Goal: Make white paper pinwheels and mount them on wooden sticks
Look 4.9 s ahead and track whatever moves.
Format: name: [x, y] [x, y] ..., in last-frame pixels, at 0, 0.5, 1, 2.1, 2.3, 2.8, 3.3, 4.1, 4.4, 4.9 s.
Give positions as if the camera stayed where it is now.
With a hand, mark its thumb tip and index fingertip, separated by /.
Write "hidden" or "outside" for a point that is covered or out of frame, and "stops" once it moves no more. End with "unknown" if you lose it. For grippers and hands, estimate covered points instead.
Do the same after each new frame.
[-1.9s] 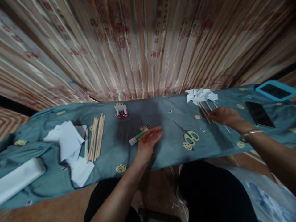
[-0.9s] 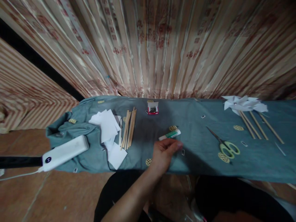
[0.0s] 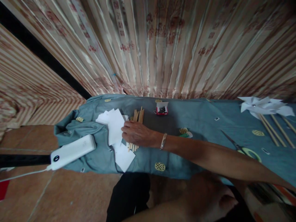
white paper square: [116, 126] [201, 108] [206, 141] [206, 158] [205, 156] [202, 153] [200, 151] stops
green and white glue stick: [186, 135] [186, 135] [171, 129] [166, 130] stops
left hand: [239, 205]/[232, 202] [216, 174]/[220, 168] [167, 134]/[170, 127] [199, 170]/[204, 161] [198, 168]/[203, 161] [196, 162]/[198, 152] [196, 161]/[200, 154] [200, 168]/[203, 157] stops
right hand: [123, 136]/[128, 139] [223, 113]/[222, 114] [218, 161]/[208, 155] [208, 156]/[204, 157] [209, 150]/[203, 151] [204, 149]/[203, 150] [202, 145]/[202, 148] [201, 145]/[202, 147] [201, 144]/[202, 147] [201, 146]/[200, 145]

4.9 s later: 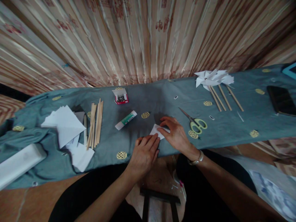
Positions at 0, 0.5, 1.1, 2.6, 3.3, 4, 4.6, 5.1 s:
white paper square: [158, 131] [159, 132] [159, 134] [163, 139] [161, 142] [155, 138] [153, 135] [153, 134]
left hand: [158, 149]/[160, 139] [158, 149]/[161, 139] [148, 152]/[150, 144] [157, 139]/[163, 128] [149, 146]/[153, 143] [152, 150]/[153, 146] [148, 147]/[151, 138] [154, 151]/[157, 139]
right hand: [158, 128]/[159, 127] [162, 136]/[165, 123] [174, 133]/[173, 124] [168, 141]/[168, 143] [173, 152]/[167, 150] [165, 141]/[161, 143] [157, 129]/[157, 131] [157, 128]/[157, 131]

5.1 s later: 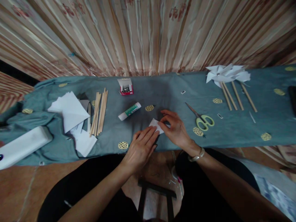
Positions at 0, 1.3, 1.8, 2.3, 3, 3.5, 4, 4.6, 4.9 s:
white paper square: [155, 127] [159, 128] [158, 130] [156, 129] [157, 128] [154, 109] [156, 98] [149, 90] [146, 89]
green-handled scissors: [200, 118] [200, 118] [200, 118] [200, 118] [200, 118] [199, 118] [198, 118] [183, 118] [178, 126]
left hand: [155, 144]/[159, 132] [154, 146]/[156, 134] [146, 146]/[149, 141] [144, 147]/[148, 140] [151, 131]/[151, 139] [147, 111]/[146, 118] [151, 101]/[150, 106] [144, 92]/[143, 101] [141, 91]/[140, 99]
right hand: [160, 122]/[160, 125] [167, 130]/[170, 118] [178, 128]/[172, 120] [165, 128]/[163, 126] [175, 134]/[168, 134] [200, 121]/[199, 119] [202, 122]/[201, 117] [189, 124]/[183, 119] [190, 132]/[167, 126]

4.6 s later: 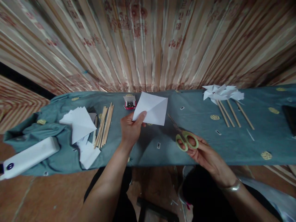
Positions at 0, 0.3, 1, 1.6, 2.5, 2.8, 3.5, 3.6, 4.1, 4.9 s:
white paper square: [152, 109] [149, 108] [160, 115] [160, 115] [159, 114] [161, 116] [162, 117] [162, 117] [162, 117] [159, 115]
green-handled scissors: [182, 134] [177, 142] [175, 144] [175, 145] [175, 144] [175, 143] [175, 143] [175, 143] [175, 143] [176, 146]
left hand: [147, 111]/[146, 118] [144, 110]/[144, 116] [155, 117]/[153, 122] [155, 118]/[154, 123] [155, 117]/[153, 122] [156, 119]/[155, 125] [158, 120]/[157, 125] [157, 120]/[157, 125] [158, 120]/[156, 126] [155, 118]/[153, 123]
right hand: [188, 141]/[182, 135] [188, 149]/[167, 141] [177, 160]/[168, 144] [176, 160]/[167, 145] [173, 156]/[167, 146] [173, 155]/[167, 145] [173, 153]/[167, 145] [173, 153]/[167, 145] [174, 153]/[168, 145] [177, 156]/[168, 149]

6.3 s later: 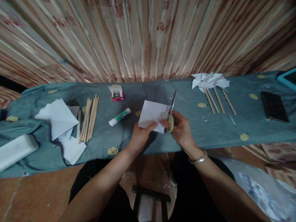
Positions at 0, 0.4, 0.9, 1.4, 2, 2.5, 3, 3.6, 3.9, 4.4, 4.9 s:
white paper square: [154, 116] [142, 107] [141, 106] [142, 107] [143, 107] [143, 107] [142, 107] [146, 109] stops
green-handled scissors: [171, 114] [164, 127] [159, 136] [158, 135] [159, 135] [158, 135] [158, 136] [160, 134] stops
left hand: [159, 122]/[156, 119] [145, 111]/[142, 110] [145, 110]/[141, 109] [145, 111]/[142, 109] [147, 112]/[143, 110] [146, 111]/[143, 110] [146, 112]/[143, 110] [148, 117]/[145, 116] stops
right hand: [159, 122]/[164, 115] [159, 136]/[156, 128] [157, 147]/[152, 142] [156, 146]/[152, 141] [157, 145]/[152, 142] [156, 146]/[152, 141] [154, 147]/[152, 142] [156, 144]/[153, 140] stops

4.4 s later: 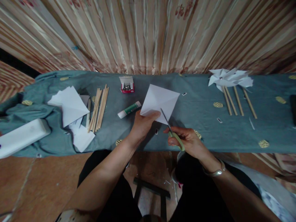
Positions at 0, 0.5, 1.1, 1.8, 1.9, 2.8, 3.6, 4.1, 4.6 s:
white paper square: [160, 104] [159, 104] [153, 101] [169, 123] [168, 122] [150, 98] [155, 100] stops
green-handled scissors: [171, 131] [171, 130] [185, 128] [198, 115] [195, 116] [173, 130] [167, 135] stops
left hand: [161, 113]/[157, 111] [161, 114]/[157, 111] [156, 110]/[152, 107] [165, 127]/[165, 125] [166, 126]/[165, 124] [148, 100]/[146, 101] [153, 103]/[152, 104] stops
right hand: [167, 141]/[163, 136] [166, 140]/[163, 135] [185, 136]/[176, 131] [184, 122]/[185, 113] [181, 125]/[183, 116] [171, 136]/[163, 130] [162, 143]/[157, 137] stops

